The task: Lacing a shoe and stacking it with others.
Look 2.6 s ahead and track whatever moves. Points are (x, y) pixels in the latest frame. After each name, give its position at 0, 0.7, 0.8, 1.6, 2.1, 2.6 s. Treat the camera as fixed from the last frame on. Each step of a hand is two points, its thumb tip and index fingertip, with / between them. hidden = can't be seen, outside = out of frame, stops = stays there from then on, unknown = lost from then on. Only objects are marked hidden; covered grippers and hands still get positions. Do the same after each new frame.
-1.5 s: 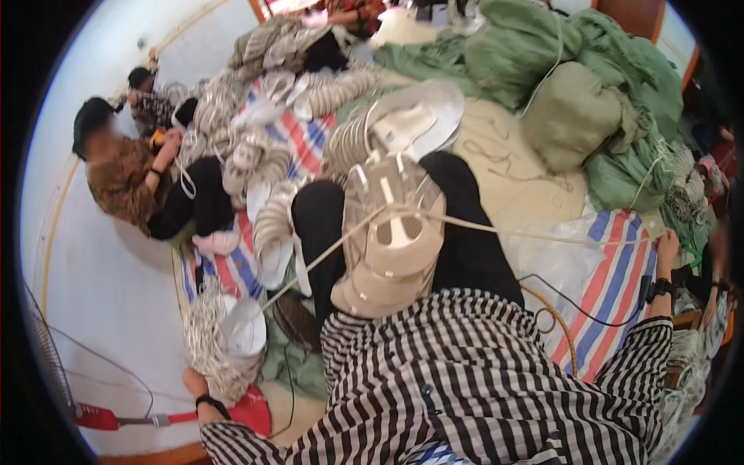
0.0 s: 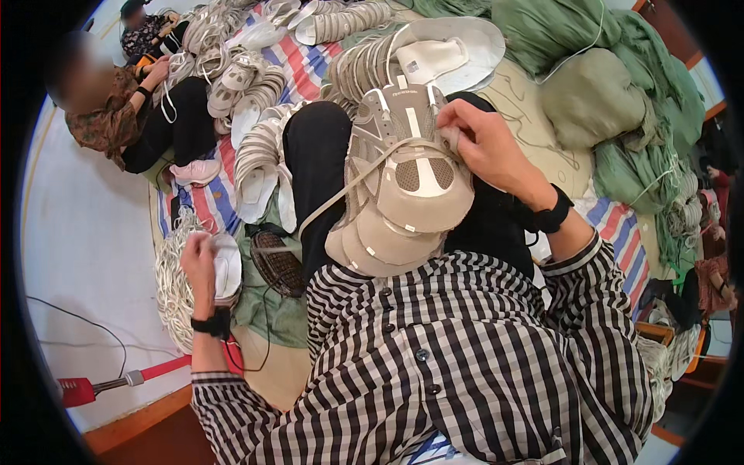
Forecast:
beige mesh shoe upper: (416, 160) (429, 158) (429, 159) (411, 171) (393, 174) (387, 197)
beige shoelace: (415, 144) (419, 143) (418, 144) (420, 154) (414, 159) (418, 172)
left hand: (203, 252)/(205, 248) (383, 141)/(384, 135) (383, 140)/(385, 134) (389, 145)/(404, 134) (385, 127)/(388, 119) (376, 173)/(382, 164)
right hand: (458, 132)/(445, 122) (453, 130)/(448, 124) (453, 130)/(447, 125) (456, 147)/(441, 135) (424, 135)/(417, 124) (445, 161)/(430, 154)

